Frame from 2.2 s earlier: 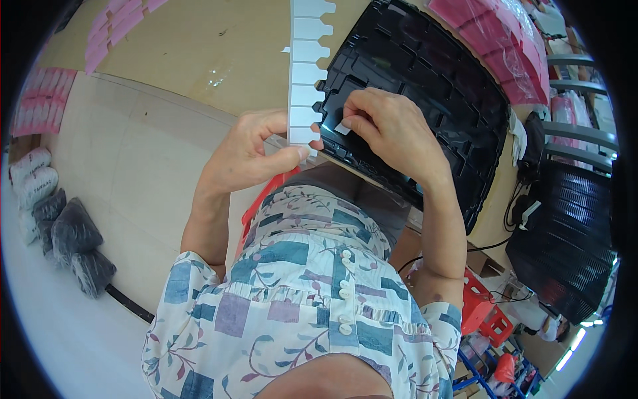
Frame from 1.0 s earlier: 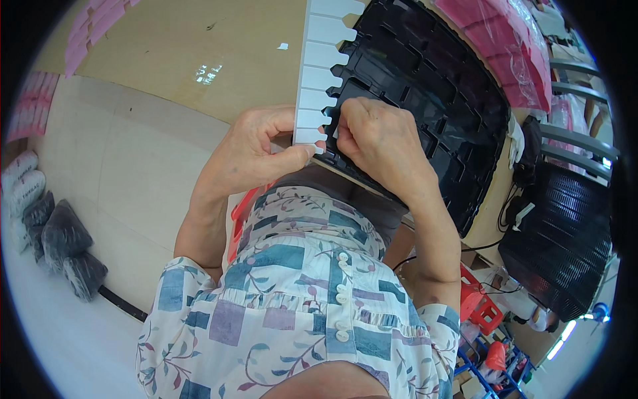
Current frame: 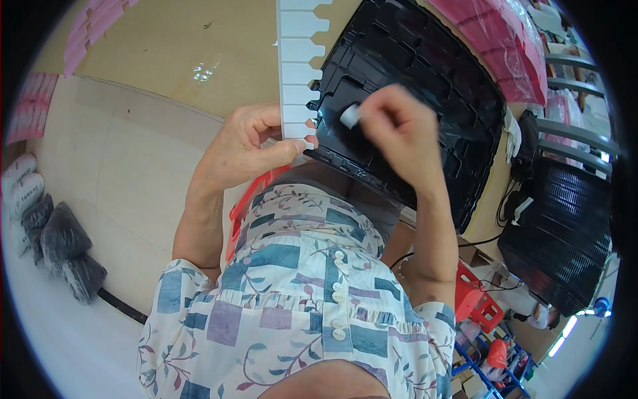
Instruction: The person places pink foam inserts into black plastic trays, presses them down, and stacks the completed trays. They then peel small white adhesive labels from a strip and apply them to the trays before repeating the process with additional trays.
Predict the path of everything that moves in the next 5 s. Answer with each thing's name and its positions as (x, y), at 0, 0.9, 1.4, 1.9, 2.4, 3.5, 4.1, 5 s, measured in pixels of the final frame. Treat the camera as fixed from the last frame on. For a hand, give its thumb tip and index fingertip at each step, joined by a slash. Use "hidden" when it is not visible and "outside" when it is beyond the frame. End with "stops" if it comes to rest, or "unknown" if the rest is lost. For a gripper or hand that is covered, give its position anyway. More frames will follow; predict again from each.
long white notched label strip: (297, 58) (296, 38) (242, 61) (251, 22) outside (275, 3) (266, 2) outside
small white adhesive label: hidden (349, 140) (366, 110) (391, 117) (394, 17) (388, 17) (384, 11) hidden
left hand: (296, 148)/(311, 135) (349, 119)/(347, 115) (360, 99)/(353, 103) (351, 80)/(352, 84) (348, 99)/(346, 89) (349, 113)/(346, 100) (342, 112)/(343, 99) (370, 79)/(369, 70)
right hand: (369, 112)/(369, 115) (361, 131)/(361, 133) (372, 125)/(384, 127) (402, 114)/(407, 116) (400, 12)/(404, 14) (396, 12)/(401, 11) (401, 8)/(403, 12) (396, 85)/(387, 83)

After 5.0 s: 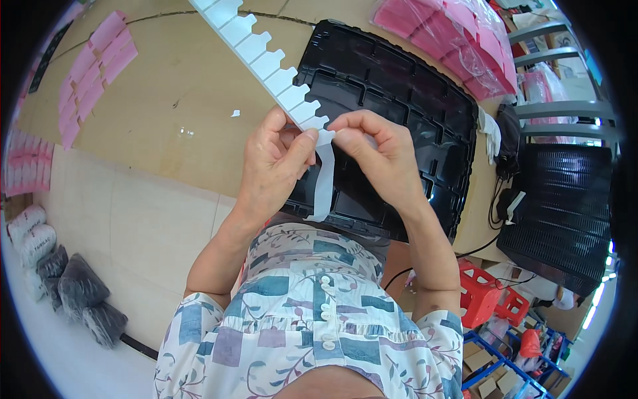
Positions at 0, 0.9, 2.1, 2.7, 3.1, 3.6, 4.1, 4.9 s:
long white notched label strip: (257, 58) (261, 112) (225, 143) (233, 152) (242, 147) (224, 135) (296, 78) (325, 71)
small white adhesive label: (325, 137) (466, 108) (455, 111) (452, 110) (452, 108) (480, 105) (459, 179) hidden
left hand: (314, 133)/(313, 123) (362, 203)/(366, 197) (330, 176)/(324, 177) (333, 179)/(323, 178) (333, 177)/(326, 172) (329, 168)/(326, 166) (359, 157)/(370, 145) (369, 167)/(374, 164)
right hand: (339, 131)/(334, 129) (472, 105)/(469, 107) (459, 108)/(461, 106) (457, 108)/(461, 107) (459, 106)/(462, 107) (483, 104)/(479, 106) (462, 158)/(451, 162) (382, 187)/(388, 184)

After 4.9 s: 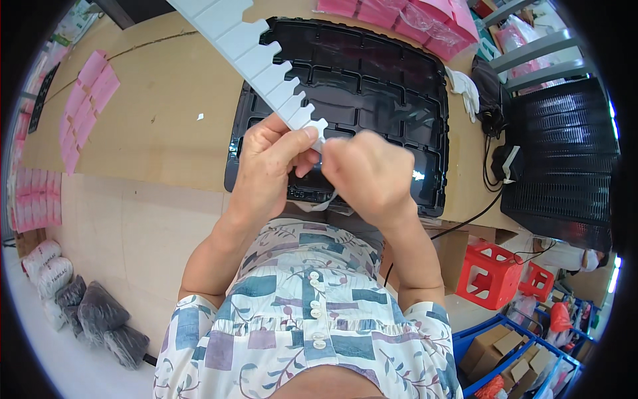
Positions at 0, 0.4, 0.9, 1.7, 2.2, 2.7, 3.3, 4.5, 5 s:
long white notched label strip: (249, 58) (250, 70) (221, 124) (211, 118) (210, 123) (210, 127) (213, 130) (63, 143) (63, 143)
small white adhesive label: (319, 145) (336, 153) (431, 186) (416, 181) (415, 183) (416, 181) (413, 179) hidden hidden
left hand: (312, 132)/(319, 129) (321, 141)/(325, 136) (324, 195)/(324, 196) (329, 190)/(323, 194) (330, 191)/(324, 195) (329, 191)/(323, 194) (327, 189)/(321, 193) (286, 41)/(300, 22) outside
right hand: (331, 150)/(336, 146) (344, 162)/(350, 160) (438, 182)/(439, 182) (423, 178)/(428, 175) (420, 181)/(427, 179) (423, 179)/(429, 180) (419, 178)/(427, 178) (467, 265)/(469, 271) (509, 231)/(505, 237)

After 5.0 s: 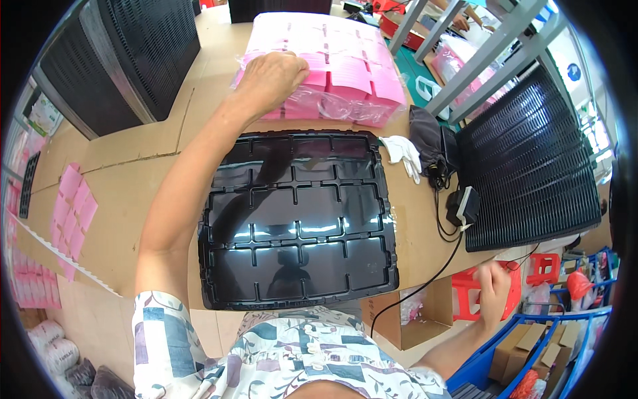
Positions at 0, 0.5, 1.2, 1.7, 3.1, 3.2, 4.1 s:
pink foam insert sheet: (321, 50) (317, 46) (290, 35) (312, 42) (297, 194) (296, 194) (293, 212)
left hand: (302, 75)/(298, 69) (308, 37)/(305, 36) (291, 51)/(292, 48) (274, 34)/(274, 37) (221, 246)/(212, 216) (219, 248)/(208, 216) (212, 271)/(214, 266)
right hand: (474, 266)/(472, 272) (433, 174)/(436, 153) (332, 42)/(323, 35) (359, 78)/(363, 53) (383, 245)/(387, 214) (384, 248)/(387, 217) (377, 251)/(384, 237)

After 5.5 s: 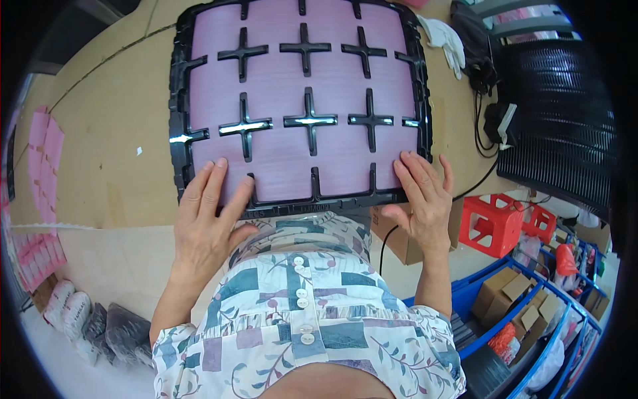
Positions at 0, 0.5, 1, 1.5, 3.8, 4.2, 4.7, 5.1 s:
left hand: (250, 231)/(245, 182) (244, 209)/(227, 154) (247, 64)/(227, 27) (218, 39)/(223, 19) (268, 39)/(272, 15) (295, 24)/(310, 2) (323, 48)/(336, 29) (324, 48)/(337, 27)
right hand: (379, 210)/(398, 165) (397, 193)/(417, 144) (380, 57)/(388, 28) (391, 48)/(391, 29) (336, 14)/(338, 8) (388, 10)/(384, 1) (392, 23)/(395, 20) (391, 21)/(395, 20)

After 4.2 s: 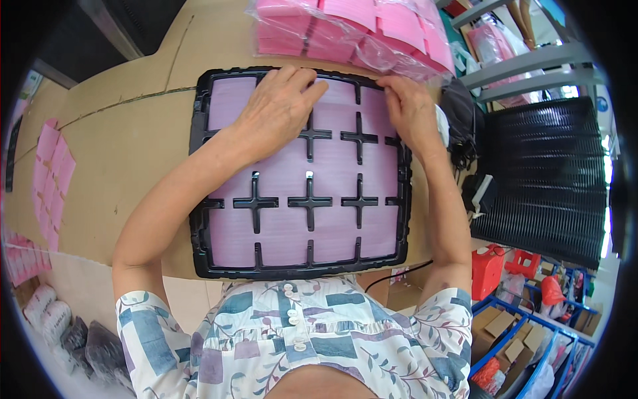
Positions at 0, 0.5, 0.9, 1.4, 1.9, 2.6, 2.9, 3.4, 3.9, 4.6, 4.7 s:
pink foam insert sheet: (309, 167) (307, 164) (306, 164) (311, 166) (294, 165) (297, 165) (295, 166) (301, 175) (306, 189) (394, 170) (403, 168)
left hand: (304, 107)/(320, 87) (326, 131)/(338, 114) (326, 131)/(340, 112) (248, 93)/(253, 84) (215, 136)/(205, 97) (222, 121)/(216, 80) (223, 121)/(216, 78) (233, 160)/(218, 124) (237, 252)/(221, 234) (396, 261)/(399, 255) (404, 262)/(408, 258)
right hand: (386, 94)/(383, 84) (387, 103)/(391, 99) (387, 102)/(391, 101) (363, 94)/(362, 86) (245, 92)/(250, 84) (237, 92)/(239, 84) (237, 90)/(237, 84) (284, 113)/(276, 110) (371, 122)/(371, 117) (436, 116)/(428, 109) (447, 116)/(439, 106)

